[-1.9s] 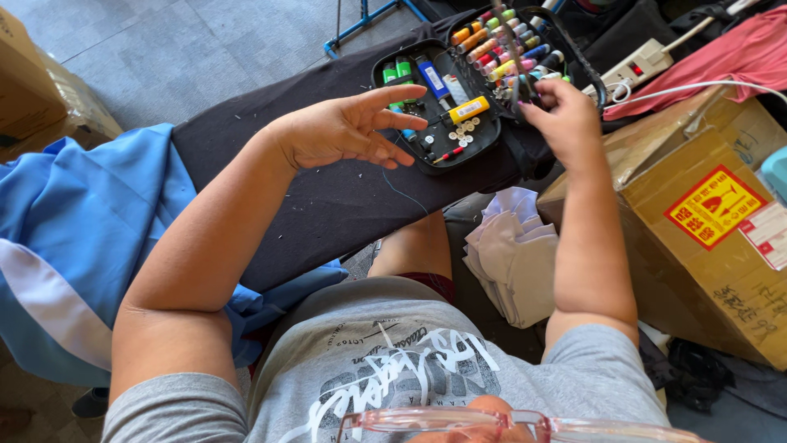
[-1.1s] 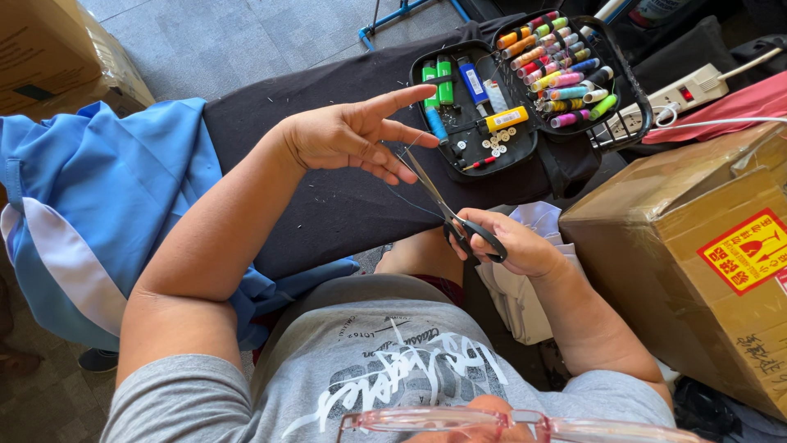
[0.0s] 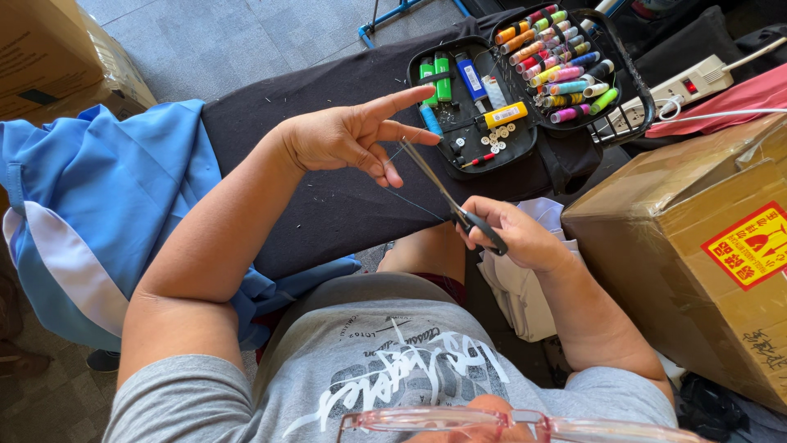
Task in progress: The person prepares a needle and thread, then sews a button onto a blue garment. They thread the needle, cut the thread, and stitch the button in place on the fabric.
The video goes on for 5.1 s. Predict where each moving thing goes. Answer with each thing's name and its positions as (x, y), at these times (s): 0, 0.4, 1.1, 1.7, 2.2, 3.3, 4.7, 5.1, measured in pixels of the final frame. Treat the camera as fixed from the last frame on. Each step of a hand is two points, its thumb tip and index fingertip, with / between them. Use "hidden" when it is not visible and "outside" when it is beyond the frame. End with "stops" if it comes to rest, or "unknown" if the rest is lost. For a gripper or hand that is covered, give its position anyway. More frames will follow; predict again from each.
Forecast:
black-handled scissors: (456, 208) (458, 202) (557, 79) (558, 98) stops
needle with blue thread: (401, 196) (401, 196) (399, 189) (341, 231) (310, 231) (310, 223) stops
left hand: (382, 173)/(427, 87) (385, 175)/(429, 88) (369, 160)/(403, 80) (295, 213)/(297, 154) (257, 215)/(255, 180) (258, 210)/(260, 186) stops
right hand: (468, 237)/(461, 229) (468, 229)/(462, 220) (556, 114)/(583, 103) (394, 141)/(391, 132) (374, 57)/(354, 10) (373, 57)/(359, 58) (315, 101)/(307, 94) (307, 13)/outside

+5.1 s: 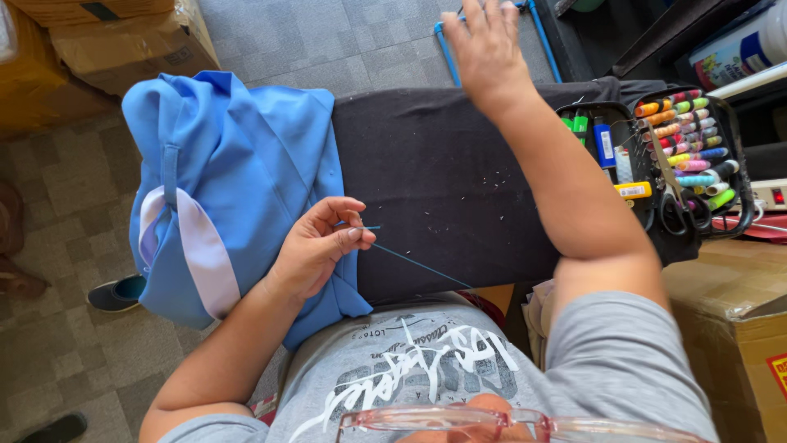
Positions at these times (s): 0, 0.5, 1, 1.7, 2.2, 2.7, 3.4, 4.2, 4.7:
left hand: (355, 230)/(360, 208) (355, 229)/(360, 207) (355, 233)/(359, 211) (354, 233)/(358, 211) (354, 231)/(358, 211) (336, 235)/(336, 213) stops
right hand: (455, 35)/(445, 13) (425, 220)/(426, 211) (496, 87)/(463, 48) (410, 162)/(409, 162) (412, 264)/(407, 253) unknown

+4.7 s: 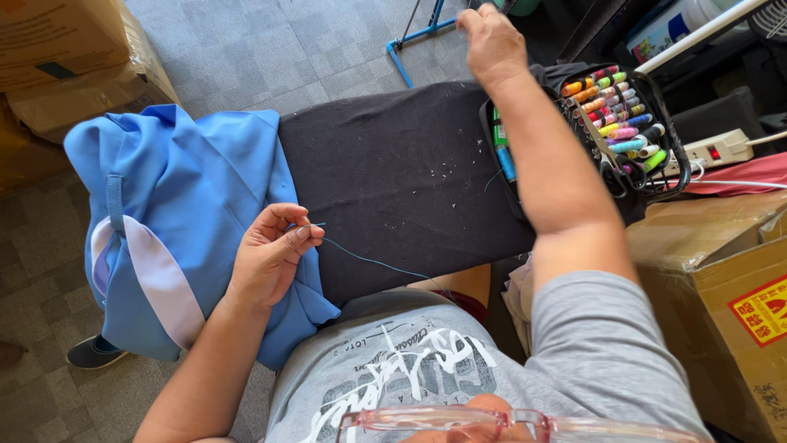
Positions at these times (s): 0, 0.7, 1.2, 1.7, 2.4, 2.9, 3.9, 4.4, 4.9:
needle with blue thread: (357, 256) (374, 255) (367, 243) stops
left hand: (302, 229)/(301, 214) (320, 223)/(321, 209) (320, 204)/(319, 193) (325, 205)/(323, 195) (324, 204)/(322, 194) (324, 200)/(321, 192) (327, 207)/(323, 197) (327, 208)/(323, 198) (328, 201)/(325, 189)
right hand: (463, 46)/(452, 33) (486, 86)/(488, 89) (447, 166)/(443, 156) (472, 118)/(448, 85) (479, 66)/(470, 39) (443, 166)/(443, 163) (422, 167)/(426, 164) (455, 207)/(454, 200) (444, 102)/(424, 69)

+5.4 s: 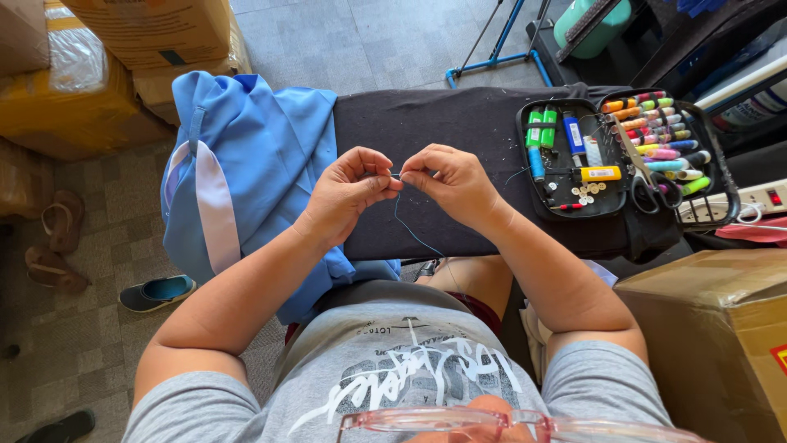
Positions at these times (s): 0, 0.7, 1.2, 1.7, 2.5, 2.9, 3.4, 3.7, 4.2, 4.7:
needle with blue thread: (398, 207) (400, 222) (383, 226) (427, 169) (419, 152) (408, 148) (423, 192) (419, 188) (422, 190) (426, 192)
left hand: (385, 176)/(385, 165) (402, 164)/(402, 166) (360, 151)/(361, 156) (414, 97)/(417, 102) (83, 67)/(90, 71) (82, 90)/(76, 88) (412, 165)/(412, 162) (415, 171)/(408, 165) (419, 180)/(418, 173) (422, 181)/(424, 172)
right hand: (405, 176)/(404, 170) (414, 180)/(413, 171) (430, 143)/(426, 134) (453, 174)/(435, 141) (771, 155)/(779, 145) (736, 91)/(749, 82) (439, 180)/(435, 173) (433, 190)/(432, 157) (436, 188)/(431, 165) (434, 187)/(434, 173)

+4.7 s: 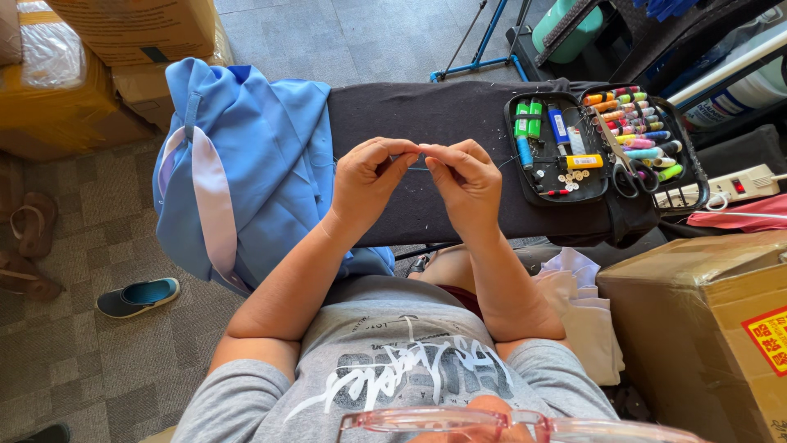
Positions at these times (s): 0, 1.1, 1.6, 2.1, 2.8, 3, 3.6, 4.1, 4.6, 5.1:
needle with blue thread: (417, 167) (422, 167) (415, 165) (417, 165) (425, 167) (426, 166) (434, 163) (419, 166) (413, 169) (422, 172)
left hand: (413, 157)/(415, 148) (422, 171)/(420, 164) (408, 154)/(409, 148) (415, 157)/(415, 150) (423, 163)/(423, 151) (424, 163)/(424, 150) (422, 167)/(423, 159) (412, 152)/(405, 152) (410, 166)/(404, 163) (410, 176)/(408, 172)
right hand: (424, 162)/(424, 148) (433, 149)/(434, 126) (421, 161)/(429, 153) (426, 170)/(427, 147) (429, 159)/(431, 150) (430, 156)/(430, 149) (439, 140)/(441, 111) (424, 161)/(432, 150) (414, 169)/(425, 154) (427, 159)/(435, 138)

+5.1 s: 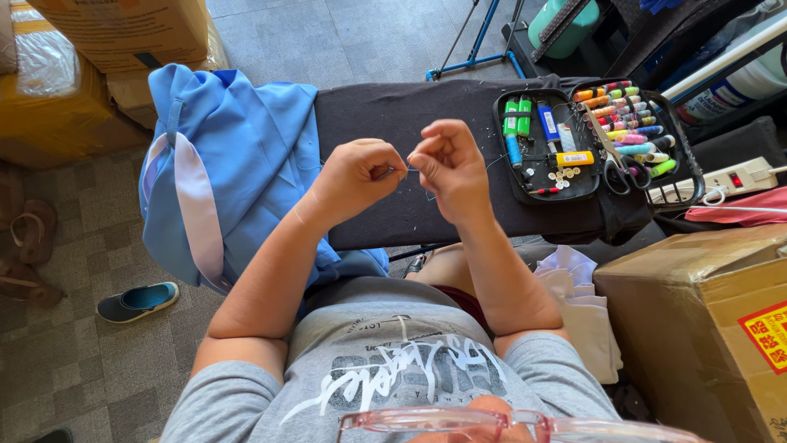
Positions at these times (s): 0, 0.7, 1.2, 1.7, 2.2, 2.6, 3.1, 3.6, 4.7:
needle with blue thread: (412, 171) (410, 156) (436, 133) (427, 125) (406, 139) (417, 137) (458, 114) (471, 111) (520, 103)
left hand: (401, 176)/(398, 171) (406, 158)/(407, 155) (408, 142)/(407, 139) (344, 113)/(345, 109) (393, 131)/(390, 127) (394, 133)/(394, 129) (408, 123)/(408, 120) (416, 132)/(418, 128) (302, 88)/(304, 82)
right hand: (417, 158)/(425, 136) (419, 159)/(424, 142) (497, 108)/(491, 109) (604, 76)/(596, 78) (415, 135)/(414, 133) (435, 137)/(435, 138) (532, 87)/(523, 89) (584, 73)/(574, 77) (671, 78)/(663, 76)

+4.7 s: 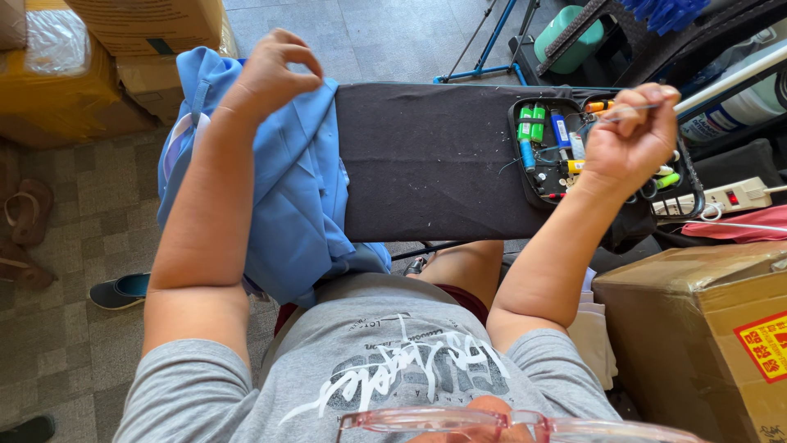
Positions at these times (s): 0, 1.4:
needle with blue thread: (529, 111) (424, 136)
left hand: (318, 83)/(320, 77) (274, 144)/(262, 107)
right hand: (677, 94)/(669, 92) (459, 114)/(457, 112)

